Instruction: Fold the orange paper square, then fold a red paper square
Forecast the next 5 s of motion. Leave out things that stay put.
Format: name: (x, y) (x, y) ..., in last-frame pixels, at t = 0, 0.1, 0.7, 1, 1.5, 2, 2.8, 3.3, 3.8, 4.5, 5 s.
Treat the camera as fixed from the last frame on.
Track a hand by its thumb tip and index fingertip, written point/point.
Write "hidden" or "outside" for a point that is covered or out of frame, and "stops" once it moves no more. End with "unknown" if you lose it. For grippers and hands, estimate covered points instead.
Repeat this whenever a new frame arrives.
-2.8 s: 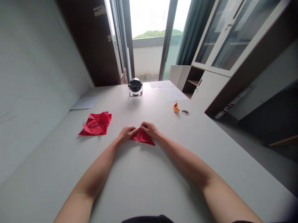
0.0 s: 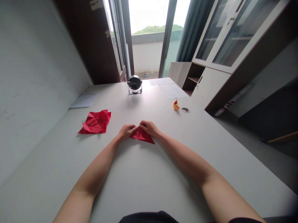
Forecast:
right hand: (141, 126)/(140, 127) (141, 126)/(140, 127) (141, 126)/(140, 127) (141, 126)/(140, 127) (141, 126)/(140, 128) (141, 126)/(140, 127) (141, 125)/(141, 126) (143, 122)/(143, 124) stops

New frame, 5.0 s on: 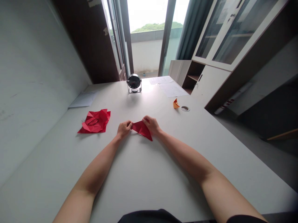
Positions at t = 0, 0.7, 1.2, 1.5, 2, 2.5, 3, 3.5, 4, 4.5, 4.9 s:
red folded origami paper: (142, 129) (141, 132) (141, 132) (141, 132) (141, 133) (141, 133) stops
right hand: (144, 120)/(144, 122) (142, 123)/(141, 124) (142, 123)/(141, 124) (142, 123)/(141, 124) (141, 123)/(141, 125) (141, 124)/(140, 125) (141, 125)/(140, 126) (141, 125)/(140, 126) (142, 130)/(140, 129) (142, 133)/(139, 130) (142, 133)/(143, 128)

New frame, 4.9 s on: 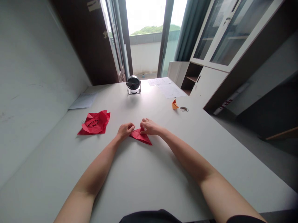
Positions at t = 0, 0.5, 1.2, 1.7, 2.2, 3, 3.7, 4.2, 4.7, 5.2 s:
red folded origami paper: (141, 136) (139, 129) (136, 126) (136, 126) (137, 126) (135, 125) (137, 124) stops
left hand: (134, 127)/(134, 129) (135, 129)/(132, 127) (131, 123)/(130, 127) (134, 124)/(132, 123) (132, 126)/(135, 122) (129, 122)/(132, 119) unknown
right hand: (141, 133)/(142, 129) (141, 126)/(141, 123) (142, 128)/(139, 124) (142, 125)/(139, 125) (142, 122)/(141, 116) (142, 122)/(141, 120) (142, 121)/(142, 120) (145, 122)/(142, 120) (145, 122)/(143, 120) (142, 123)/(141, 121)

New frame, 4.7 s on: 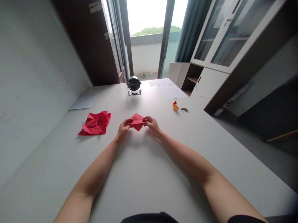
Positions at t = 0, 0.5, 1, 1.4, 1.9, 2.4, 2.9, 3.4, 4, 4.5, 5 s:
red folded origami paper: (137, 122) (137, 123) (137, 123) (140, 126) (140, 128) (137, 131) (137, 132) (134, 121) (138, 120) stops
left hand: (132, 125)/(132, 120) (132, 122)/(133, 121) (130, 121)/(133, 121) (135, 125)/(136, 125) (136, 127)/(137, 126) (134, 124)/(134, 127) (135, 125)/(135, 126) (127, 120)/(127, 120) (130, 122)/(130, 121) (134, 124)/(134, 120) (135, 125)/(136, 120)

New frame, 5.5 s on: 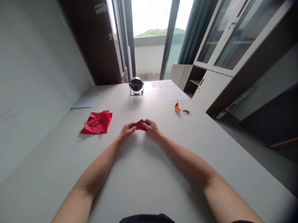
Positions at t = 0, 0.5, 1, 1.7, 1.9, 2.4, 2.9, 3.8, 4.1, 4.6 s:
left hand: (137, 127)/(139, 124) (139, 129)/(139, 129) (136, 125)/(137, 124) (135, 124)/(135, 126) (136, 125)/(137, 127) (134, 123)/(134, 123) (137, 125)/(137, 122) (138, 127)/(137, 123) (136, 124)/(136, 119) (134, 123)/(131, 115)

